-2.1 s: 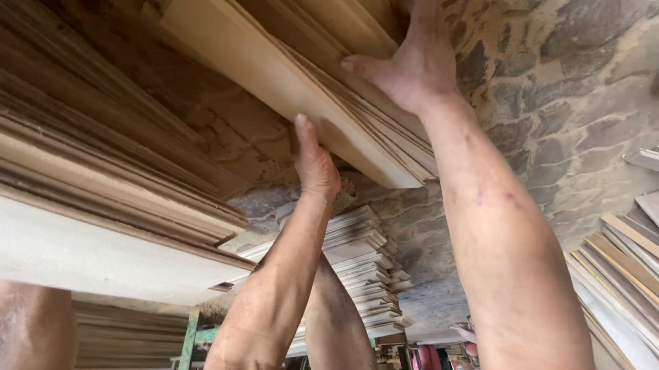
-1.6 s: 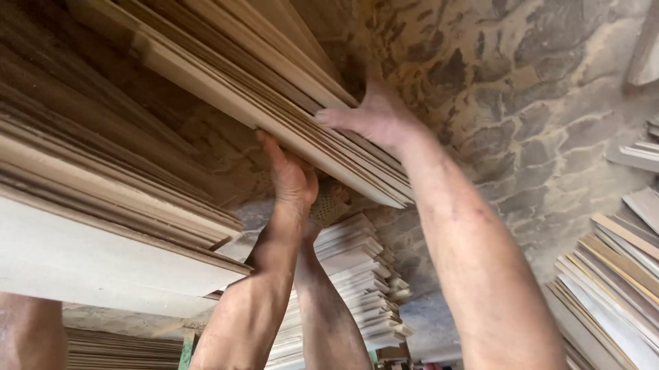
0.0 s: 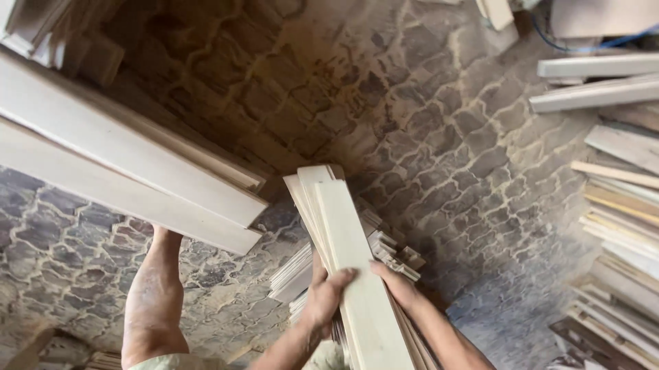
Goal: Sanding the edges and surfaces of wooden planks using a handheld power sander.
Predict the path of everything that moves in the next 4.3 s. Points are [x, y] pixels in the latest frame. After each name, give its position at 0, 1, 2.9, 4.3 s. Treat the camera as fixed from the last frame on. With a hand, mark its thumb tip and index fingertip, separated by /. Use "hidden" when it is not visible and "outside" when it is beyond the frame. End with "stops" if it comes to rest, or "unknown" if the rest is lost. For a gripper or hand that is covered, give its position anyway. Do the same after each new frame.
bundle of wooden planks: [358, 288] [348, 255] hidden hidden
left hand: [352, 274]/[338, 254] [339, 247]/[339, 253] unknown
right hand: [374, 264]/[369, 258] [355, 243]/[352, 247] unknown

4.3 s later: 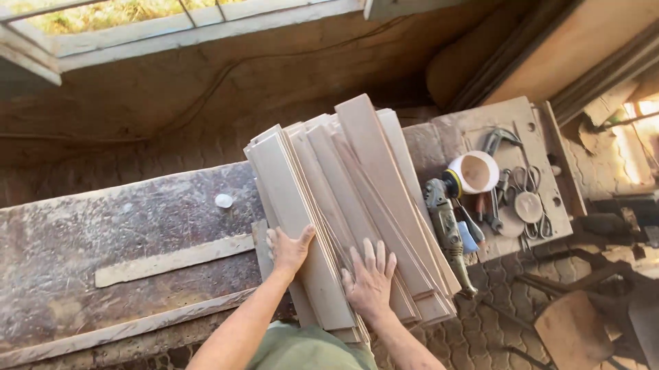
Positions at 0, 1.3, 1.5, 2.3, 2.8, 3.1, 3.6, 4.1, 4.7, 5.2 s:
pale wooden plank: hidden hidden hidden [254, 261] [128, 304] [147, 292] [159, 288] [166, 286] stops
handheld power sander with yellow pad: [447, 226] [454, 204] [454, 204] [449, 212] [449, 212] [449, 212] [449, 212] [461, 214] [385, 286] [301, 367]
left hand: [316, 228]/[289, 233] [334, 226]/[299, 225] [311, 233]/[284, 228] [266, 285]/[263, 254] [123, 317]/[136, 293] [142, 307]/[153, 291] [188, 309]/[180, 289] outside outside outside
right hand: [344, 273]/[356, 247] [450, 227]/[467, 209] [454, 228]/[472, 217] [286, 298]/[294, 275] [274, 283]/[273, 263] [256, 310]/[260, 290] [369, 361]/[379, 347] [473, 269]/[472, 258] unknown

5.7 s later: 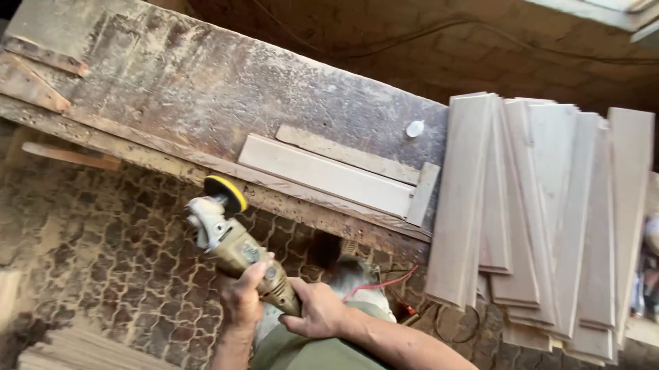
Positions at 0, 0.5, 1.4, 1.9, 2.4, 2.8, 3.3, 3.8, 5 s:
pale wooden plank: [326, 176] [326, 176] [326, 176] [326, 176] [326, 176] [323, 171] [314, 169] [321, 172] [315, 168]
handheld power sander with yellow pad: [242, 252] [214, 171] [391, 205] [247, 161] [391, 207] [247, 172] [366, 211] [250, 187] [341, 201]
left hand: [260, 265]/[249, 246] [229, 194]/[212, 179] [377, 231]/[371, 210] [262, 184]/[244, 170] [373, 230]/[367, 208] [260, 194]/[243, 180] [353, 242]/[346, 215] [259, 211]/[245, 195] [334, 232]/[325, 212]
right hand: [286, 319]/[282, 286] [309, 231]/[308, 203] [379, 261]/[388, 250] [378, 228]/[394, 208] [406, 235]/[416, 223] [400, 194]/[407, 190] [401, 191]/[407, 191] [402, 192]/[407, 191] [400, 187]/[404, 190]

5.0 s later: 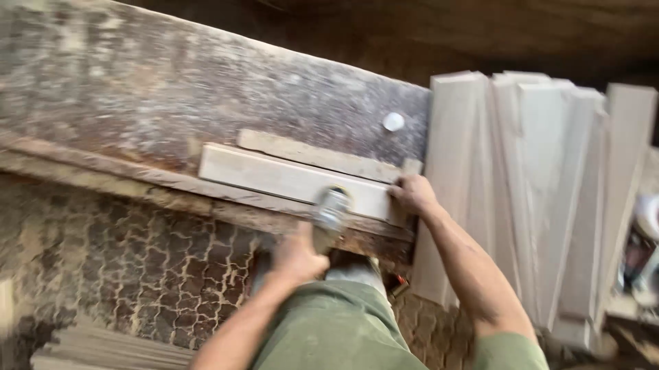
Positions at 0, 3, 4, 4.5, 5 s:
pale wooden plank: [297, 182] hidden outside stops
pale wooden plank: [447, 185] [435, 190] [257, 176] [282, 187] [281, 187]
handheld power sander with yellow pad: [326, 226] [156, 274] [164, 292] [153, 295] [162, 225]
left hand: [322, 260]/[310, 236] [163, 276]/[150, 288] [171, 296]/[163, 304] [169, 304]/[156, 302] [174, 249]/[163, 232]
right hand: [389, 192]/[394, 194] [417, 221]/[460, 222] [291, 183]/[299, 180] [290, 198]/[304, 170] [342, 227]/[356, 205]

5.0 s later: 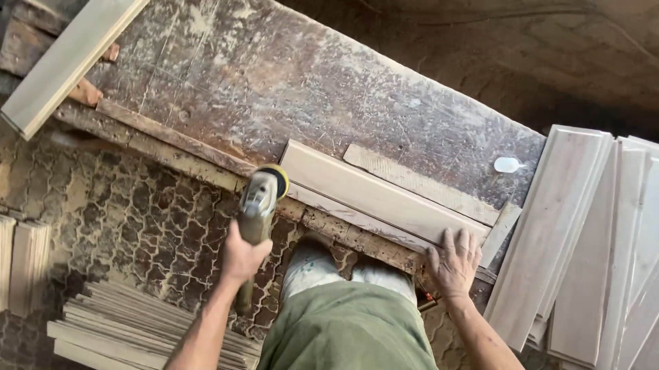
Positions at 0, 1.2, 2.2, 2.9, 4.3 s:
pale wooden plank: [383, 200] [396, 209] [396, 209] [382, 202] [380, 199]
handheld power sander with yellow pad: [255, 219] [415, 246] [453, 268] [334, 227] [413, 271]
left hand: [267, 246]/[254, 225] [410, 278]/[397, 251] [442, 295]/[433, 264] [345, 258]/[325, 232] [408, 302]/[393, 268]
right hand: [428, 248]/[446, 228] [471, 261]/[479, 254] [497, 251]/[503, 244] [476, 231]/[479, 231] [476, 231]/[479, 230]

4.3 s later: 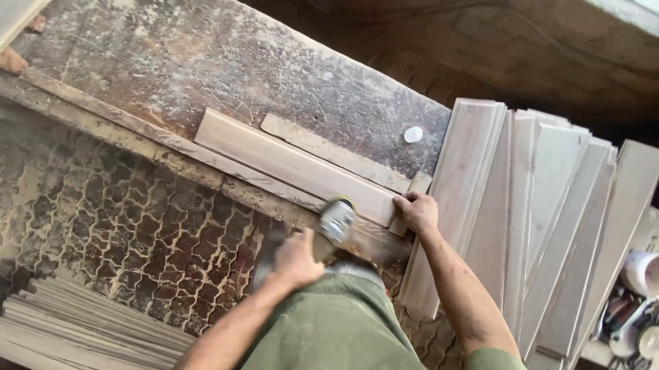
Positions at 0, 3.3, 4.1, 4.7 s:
pale wooden plank: [297, 168] outside stops
pale wooden plank: [452, 208] [460, 204] [276, 163] [301, 175]
handheld power sander with yellow pad: [327, 236] [184, 256] [168, 272] [175, 192]
left hand: [319, 265]/[309, 235] [190, 254]/[182, 259] [180, 281]/[163, 283] [186, 216]/[176, 205]
right hand: [393, 202]/[399, 202] [458, 230]/[468, 248] [299, 164]/[313, 171] [341, 219]/[357, 198]

